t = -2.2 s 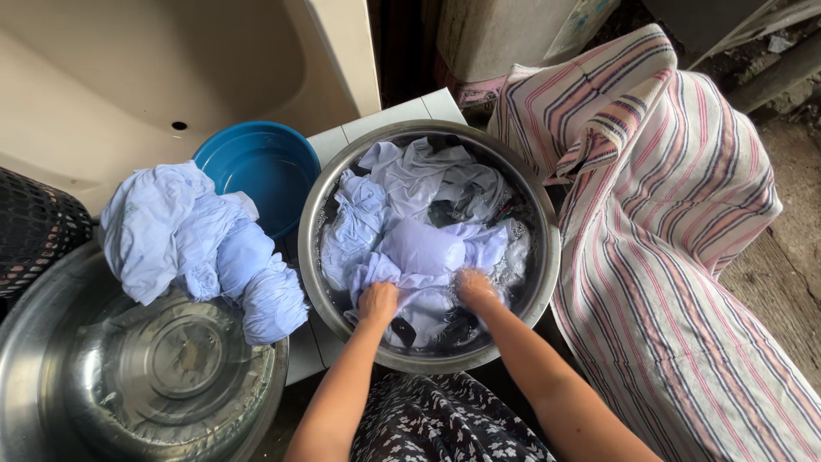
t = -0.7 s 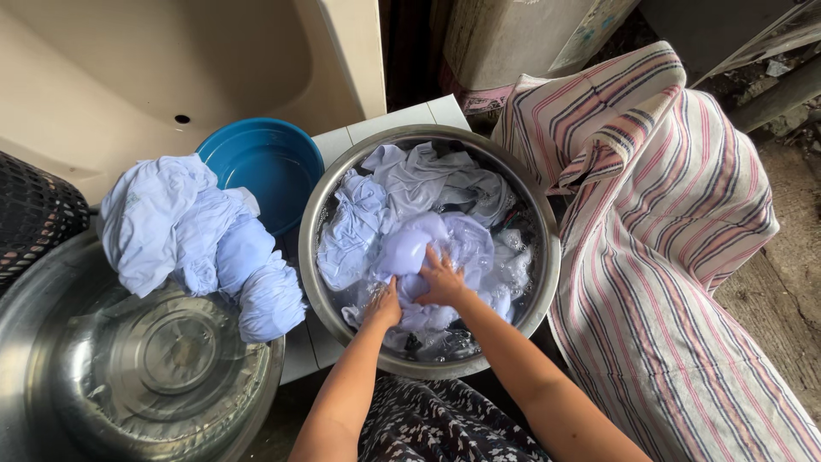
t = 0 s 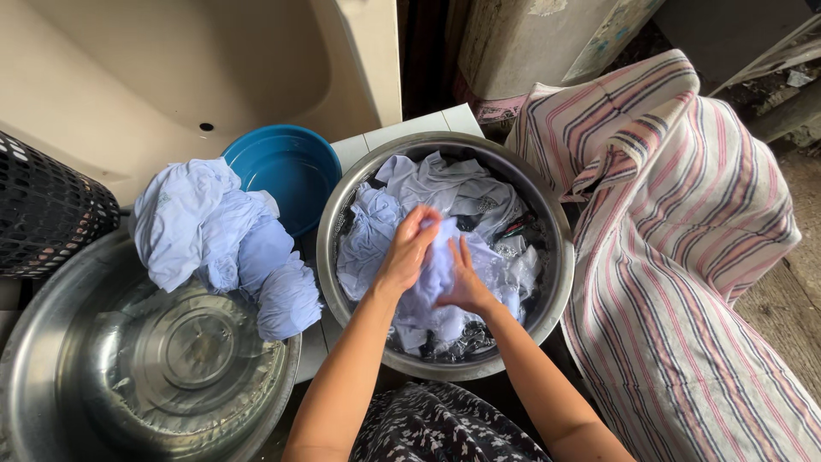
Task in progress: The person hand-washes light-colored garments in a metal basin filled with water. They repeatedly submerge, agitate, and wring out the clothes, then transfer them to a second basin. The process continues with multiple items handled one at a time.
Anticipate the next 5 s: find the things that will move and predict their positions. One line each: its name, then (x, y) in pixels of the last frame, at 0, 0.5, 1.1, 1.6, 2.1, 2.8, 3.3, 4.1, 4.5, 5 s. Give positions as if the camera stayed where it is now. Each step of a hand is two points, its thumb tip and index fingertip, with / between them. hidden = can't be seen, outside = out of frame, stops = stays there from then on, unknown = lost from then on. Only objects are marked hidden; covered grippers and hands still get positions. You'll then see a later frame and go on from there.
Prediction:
lavender garment: (437, 267) (412, 231) (444, 243) (447, 266) (425, 247) (422, 268) (213, 226) (196, 235) stops
pale blue garment: hidden hidden hidden hidden hidden hidden (416, 297) (416, 297) (416, 297) (452, 294)
left hand: (438, 232)/(438, 226) (330, 221)/(333, 198) (384, 223)/(410, 214) (436, 248)/(447, 238) (403, 214)/(425, 219) (415, 247)/(409, 241) (135, 271)/(150, 261) (196, 281)/(146, 289) (349, 262)/(354, 248) (405, 276)/(409, 275)
right hand: (435, 305)/(448, 243) (463, 220)/(463, 217) (482, 255)/(483, 226) (469, 240)/(446, 234) (439, 236)/(433, 233) (380, 324)/(386, 305) (216, 151)/(208, 162) (279, 218)/(282, 191) (421, 238)/(429, 224) (416, 300)/(408, 276)

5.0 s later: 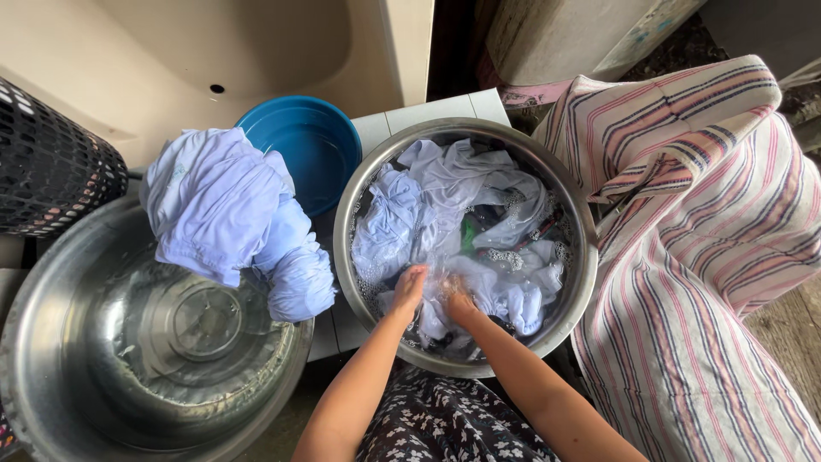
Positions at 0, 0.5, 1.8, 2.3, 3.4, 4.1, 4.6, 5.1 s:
pale blue garment: (475, 289) (482, 273) (456, 248) (461, 258) (478, 266) (486, 258) (446, 258) (467, 253)
left hand: (425, 266)/(429, 264) (425, 245)/(446, 246) (454, 289)/(451, 281) (440, 294)/(436, 285) (440, 226)/(449, 222) (494, 284)/(464, 260) (405, 227)/(406, 230) (442, 243)/(426, 229)
right hand: (434, 290)/(428, 266) (503, 225)/(490, 222) (480, 292)/(474, 281) (486, 261)/(486, 269) (458, 273)/(471, 253) (508, 220)/(494, 207) (478, 259)/(475, 251) (518, 214)/(505, 212)

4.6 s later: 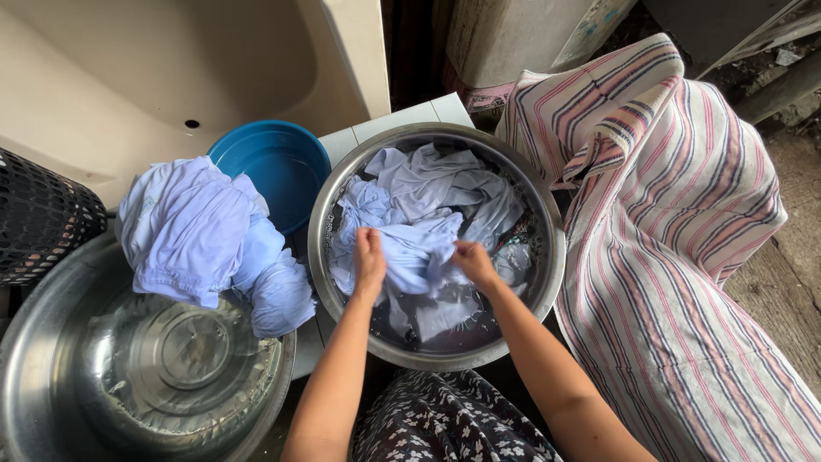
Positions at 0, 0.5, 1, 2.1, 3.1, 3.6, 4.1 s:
pale blue garment: (416, 254) (427, 243) (418, 247) (459, 258) (456, 239) (438, 254) (454, 263)
left hand: (375, 230)/(377, 233) (409, 240)/(391, 228) (389, 297)/(391, 293) (448, 250)/(440, 234) (391, 279)/(391, 266) (426, 264)/(430, 264) (449, 222)/(471, 224)
right hand: (451, 254)/(447, 246) (475, 203)/(463, 203) (465, 213)/(461, 202) (485, 210)/(489, 196) (558, 113)/(553, 128) (461, 259)/(452, 263) (417, 276)/(406, 276)

